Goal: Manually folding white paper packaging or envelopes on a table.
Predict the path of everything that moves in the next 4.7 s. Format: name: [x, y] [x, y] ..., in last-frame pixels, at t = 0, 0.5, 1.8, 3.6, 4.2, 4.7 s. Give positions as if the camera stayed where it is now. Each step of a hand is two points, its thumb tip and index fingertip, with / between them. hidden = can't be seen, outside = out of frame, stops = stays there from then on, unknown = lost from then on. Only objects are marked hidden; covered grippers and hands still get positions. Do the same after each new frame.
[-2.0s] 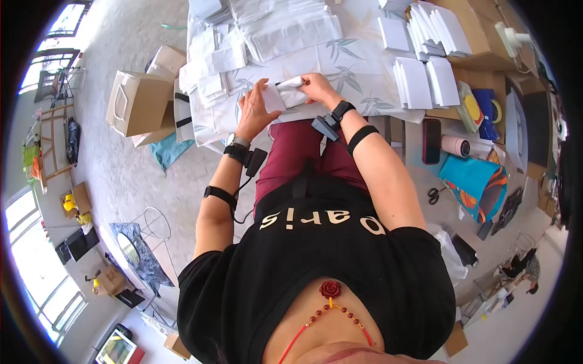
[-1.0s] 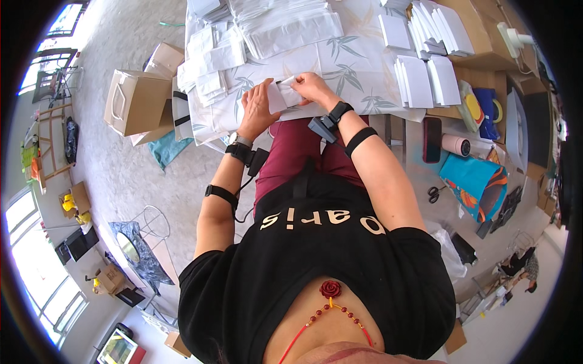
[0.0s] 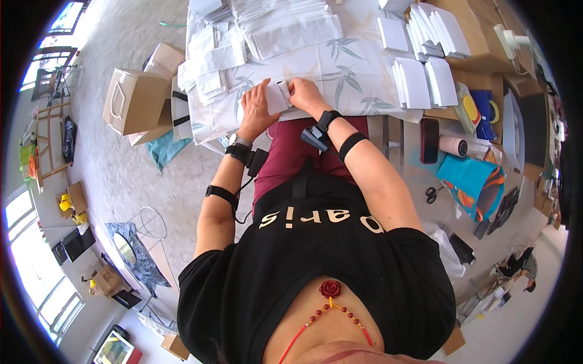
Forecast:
small white paper box: [275, 98] [275, 99] [277, 99] [320, 149] [323, 163] [319, 160]
folded white wrapped packet: [285, 92] [284, 92] [286, 93] [321, 126] hidden hidden
left hand: [278, 114]/[269, 79] [277, 115]/[268, 81] [277, 114]/[268, 81] [319, 135]/[319, 115] [314, 153]/[314, 143] [308, 171]/[306, 162]
right hand: [289, 95]/[289, 89] [288, 88]/[286, 86] [292, 86]/[287, 80] [324, 143]/[321, 136] [321, 163]/[316, 148] [317, 183]/[302, 155]

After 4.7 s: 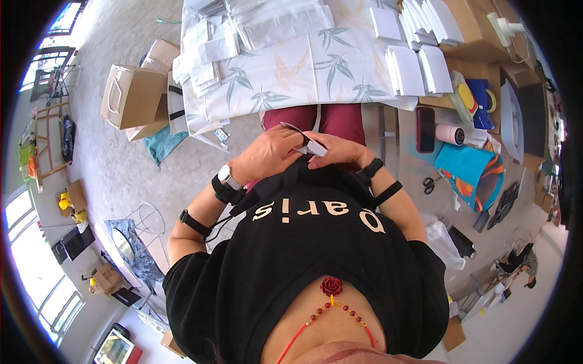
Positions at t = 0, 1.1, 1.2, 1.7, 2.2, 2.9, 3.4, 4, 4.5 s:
small white paper box: [312, 146] [327, 144] [327, 147] [332, 157] [331, 166] [331, 172] [330, 163] stops
left hand: [299, 156]/[297, 147] [310, 171]/[323, 156] [315, 170]/[331, 155] [321, 183]/[333, 172] [322, 188]/[332, 176] [323, 200]/[324, 190] [325, 188]/[326, 181] [329, 194]/[337, 184] [327, 189]/[320, 178]
right hand: [310, 169]/[295, 142] [330, 169]/[315, 122] [333, 171]/[319, 124] [333, 186]/[320, 137] [333, 195]/[320, 150] [331, 198]/[318, 153] [332, 190]/[316, 149] [331, 183]/[315, 148] [329, 181]/[309, 147]

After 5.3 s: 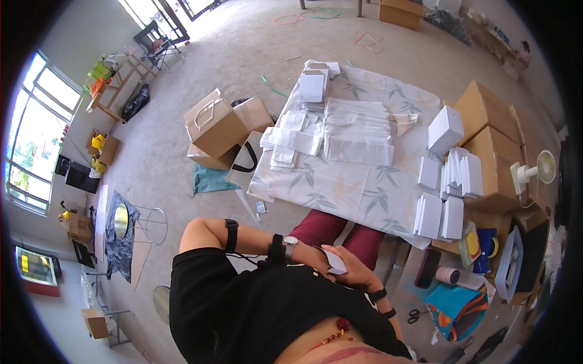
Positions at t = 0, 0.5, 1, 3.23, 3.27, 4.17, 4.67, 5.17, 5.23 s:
small white paper box: [335, 262] [333, 262] [334, 261] [354, 231] [355, 230] [357, 189] [358, 187] [359, 194] [359, 195]
left hand: [332, 285]/[339, 273] [330, 283]/[339, 273] [334, 282]/[340, 273] [349, 214]/[354, 197] [348, 215]/[353, 200] [349, 190]/[352, 182] [351, 182]/[355, 182] [351, 189]/[355, 188] [352, 190]/[356, 187]

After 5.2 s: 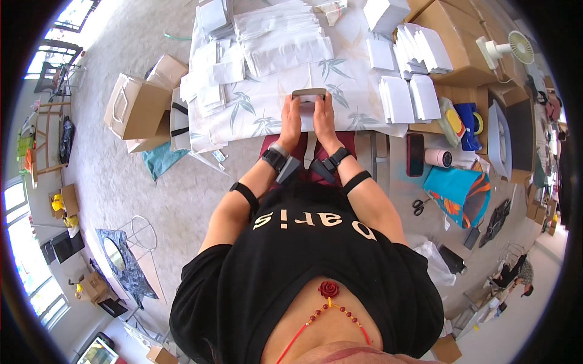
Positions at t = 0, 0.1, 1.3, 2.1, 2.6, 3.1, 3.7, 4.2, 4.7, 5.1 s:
small white paper box: [308, 100] [308, 101] [321, 160] [322, 164] [323, 163] [322, 163] [323, 165] [321, 166] [369, 50] [375, 47]
left hand: [296, 98]/[301, 95] [298, 98]/[302, 93] [304, 149]/[306, 139] [305, 142]/[309, 141] [308, 141]/[311, 137] [309, 139]/[311, 137] [309, 147]/[313, 143] [308, 151]/[312, 144] [279, 139]/[278, 127] [277, 137]/[277, 129]
right hand: [318, 95]/[317, 92] [319, 96]/[318, 91] [329, 157]/[333, 136] [334, 145]/[331, 140] [331, 143]/[328, 138] [330, 142]/[328, 139] [333, 149]/[332, 142] [333, 153]/[332, 147] [376, 64]/[371, 65] [361, 60]/[365, 64]

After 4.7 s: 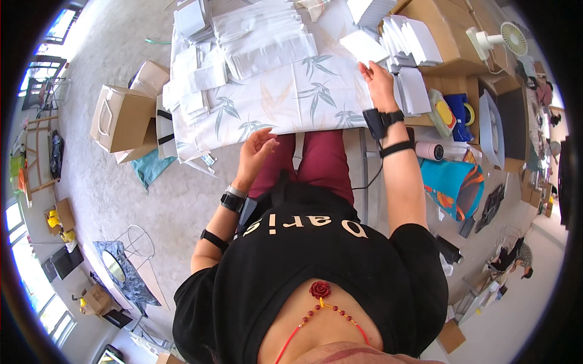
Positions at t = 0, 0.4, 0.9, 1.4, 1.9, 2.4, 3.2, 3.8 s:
small white paper box: [363, 47] [370, 44] [376, 46] stops
long white paper sleeve: [200, 79] [200, 79] [200, 79] [200, 79] [207, 74] [204, 74] [202, 79] [268, 95]
long white paper sleeve: hidden hidden hidden hidden hidden hidden [204, 80] [268, 95]
left hand: [272, 141]/[270, 128] [269, 139]/[269, 130] [184, 84]/[172, 76] [195, 80]/[193, 68] [192, 78]/[189, 72] [187, 75]/[188, 72] [185, 87]/[185, 83] [270, 91]/[279, 78]
right hand: [371, 62]/[365, 63] [355, 56]/[360, 61] [325, 107]/[325, 98] [323, 111]/[322, 102] [322, 111]/[321, 102] [320, 109]/[318, 100] [320, 110]/[319, 101] [325, 87]/[306, 95]

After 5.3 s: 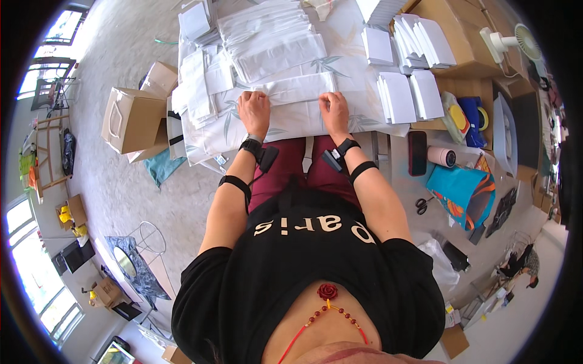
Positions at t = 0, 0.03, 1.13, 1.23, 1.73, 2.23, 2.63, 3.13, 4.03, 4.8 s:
long white paper sleeve: [293, 89] [293, 89] [299, 112] [296, 110] [296, 112] [287, 114] [284, 116] [293, 117] stops
left hand: [265, 98]/[263, 96] [266, 98]/[263, 96] [271, 118]/[267, 105] [270, 115]/[266, 103] [273, 122]/[263, 108] [319, 122]/[319, 116] [317, 116]/[314, 113] [271, 85]/[273, 69] [268, 89]/[267, 82] [254, 98]/[260, 92]
right hand: [321, 101]/[323, 98] [320, 102]/[322, 99] [328, 106]/[332, 100] [327, 104]/[331, 98] [329, 106]/[329, 104] [340, 105]/[330, 106] [326, 114]/[324, 111] [332, 91]/[332, 81] [327, 83]/[325, 78] [338, 92]/[327, 83]

